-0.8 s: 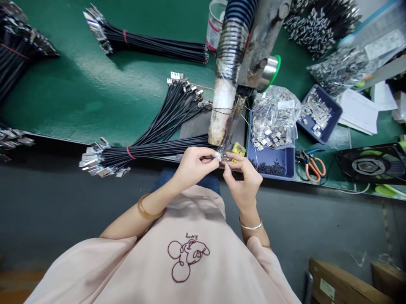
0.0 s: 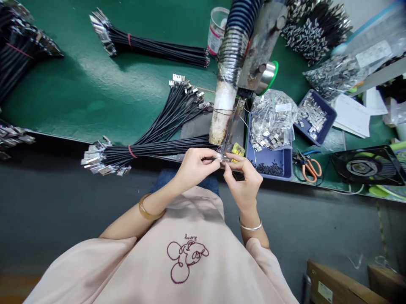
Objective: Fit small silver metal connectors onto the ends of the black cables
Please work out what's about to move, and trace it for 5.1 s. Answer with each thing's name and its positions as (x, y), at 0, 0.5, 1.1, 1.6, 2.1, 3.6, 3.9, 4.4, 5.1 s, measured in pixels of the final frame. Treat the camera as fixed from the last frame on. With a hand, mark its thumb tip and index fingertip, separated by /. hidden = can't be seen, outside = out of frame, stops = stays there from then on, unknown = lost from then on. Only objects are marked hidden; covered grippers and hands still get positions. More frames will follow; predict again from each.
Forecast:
black cable: (209, 159) (209, 158) (208, 159) (208, 159) (208, 156) (208, 158) (208, 156) (211, 168) (207, 172)
small silver metal connector: (225, 158) (225, 156) (225, 156) (225, 160) (226, 156) (225, 155) (226, 155) (226, 165) (221, 165)
left hand: (218, 161)/(219, 166) (218, 160)/(220, 164) (219, 160)/(221, 164) (218, 161)/(221, 167) (218, 158)/(221, 163) (218, 159)/(219, 163) (218, 159)/(218, 164) (217, 166)/(221, 170) (215, 173)/(212, 180)
right hand: (227, 166)/(225, 168) (226, 162)/(224, 165) (227, 163)/(226, 167) (227, 166)/(226, 169) (227, 163)/(226, 166) (227, 161)/(224, 164) (227, 163)/(225, 166) (231, 159)/(234, 162) (222, 171)/(221, 178)

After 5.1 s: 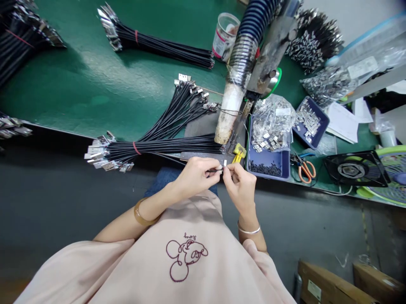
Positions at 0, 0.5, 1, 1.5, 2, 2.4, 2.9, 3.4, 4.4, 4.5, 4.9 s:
black cable: (212, 171) (210, 180) (211, 165) (211, 166) (209, 165) (211, 161) (212, 157) (212, 168) (213, 158) hidden hidden
small silver metal connector: (225, 164) (221, 187) (222, 165) (225, 165) (228, 165) (228, 160) (228, 157) (228, 171) (224, 161) hidden hidden
left hand: (219, 171)/(216, 178) (217, 184)/(216, 193) (220, 166)/(216, 169) (220, 167)/(215, 171) (222, 165)/(223, 169) (223, 162)/(224, 164) (223, 159)/(224, 161) (220, 171)/(221, 175) (214, 160)/(218, 164) (216, 160)/(217, 165) (219, 163)/(214, 173)
right hand: (226, 170)/(225, 176) (251, 153)/(250, 152) (246, 162)/(248, 164) (230, 163)/(230, 164) (269, 177)/(266, 169) (233, 165)/(232, 165) (232, 159)/(231, 161) (259, 173)/(260, 171) (262, 158)/(265, 162) (265, 158)/(268, 163) (264, 166)/(263, 166)

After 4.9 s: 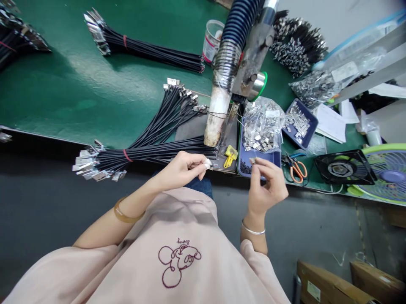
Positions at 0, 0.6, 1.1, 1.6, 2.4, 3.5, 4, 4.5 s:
small silver metal connector: (252, 160) (217, 166) (214, 167) (214, 170) (218, 165) (218, 159) stops
left hand: (209, 165)/(204, 176) (214, 169)/(211, 175) (213, 171)/(207, 180) (211, 174)/(208, 179) (215, 166)/(213, 168) (216, 161)/(213, 166) (214, 164)/(217, 166) (213, 161)/(216, 165)
right hand: (254, 167)/(253, 168) (219, 170)/(217, 170) (218, 172)/(215, 170) (217, 174)/(213, 171) (223, 173)/(223, 171) (220, 169)/(217, 170) (221, 165)/(220, 167) (220, 163)/(220, 165)

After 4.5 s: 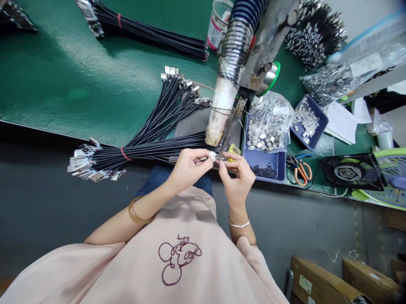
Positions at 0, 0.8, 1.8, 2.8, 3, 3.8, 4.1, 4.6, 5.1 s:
left hand: (214, 161)/(217, 165) (214, 161)/(216, 165) (213, 161)/(214, 167) (215, 162)/(218, 165) (216, 160)/(218, 166) (215, 160)/(215, 168) (216, 160)/(216, 167) (215, 161)/(212, 170) (215, 162)/(211, 171)
right hand: (222, 163)/(221, 166) (221, 163)/(221, 166) (220, 167)/(221, 171) (222, 164)/(224, 170) (221, 164)/(221, 167) (222, 165)/(222, 170) (223, 165)/(224, 169) (222, 165)/(223, 170) (242, 172)/(246, 167)

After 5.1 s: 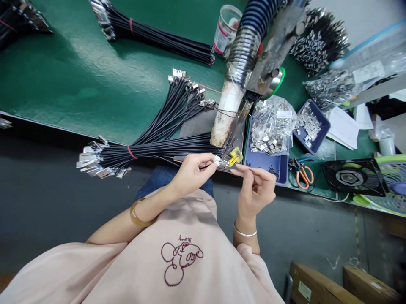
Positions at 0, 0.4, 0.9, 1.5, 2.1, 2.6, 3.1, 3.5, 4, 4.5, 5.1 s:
black cable: (206, 165) (205, 162) (205, 162) (206, 161) (203, 162) (204, 161) (204, 162) (207, 168) (203, 170) (204, 180) (204, 168)
small silver metal connector: (224, 163) (223, 158) (224, 160) (224, 159) (224, 162) (222, 158) (222, 161) (226, 167) (221, 169) (223, 185) (220, 167)
left hand: (219, 163)/(215, 172) (219, 160)/(218, 167) (221, 162)/(221, 169) (220, 160)/(220, 167) (219, 163)/(219, 164) (219, 160)/(221, 162) (218, 162)/(220, 163) (217, 168)/(221, 168) (215, 170)/(215, 176) (215, 186)/(215, 190) (215, 171)/(214, 174)
right hand: (245, 173)/(250, 168) (225, 168)/(225, 170) (227, 167)/(228, 170) (227, 168)/(226, 170) (228, 168)/(227, 170) (225, 165)/(223, 167) (224, 169)/(223, 172) (234, 163)/(235, 166) (230, 175)/(231, 170) (257, 166)/(254, 167) (252, 165)/(253, 167)

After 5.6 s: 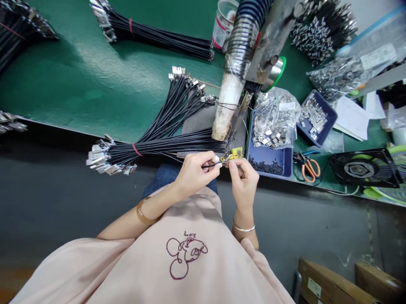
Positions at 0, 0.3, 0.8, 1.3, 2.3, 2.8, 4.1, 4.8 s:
black cable: (209, 165) (209, 166) (204, 166) (208, 161) (210, 156) (210, 159) (197, 186) hidden
left hand: (218, 165)/(216, 169) (217, 166)/(213, 171) (217, 167)/(215, 174) (219, 160)/(221, 164) (220, 154)/(219, 160) (220, 156)/(218, 162) (210, 188)/(203, 193) (213, 153)/(215, 156)
right hand: (231, 162)/(227, 167) (228, 163)/(225, 168) (230, 164)/(226, 165) (236, 166)/(237, 164) (230, 157)/(227, 158) (228, 159)/(225, 160) (276, 157)/(280, 145) (261, 150)/(261, 153)

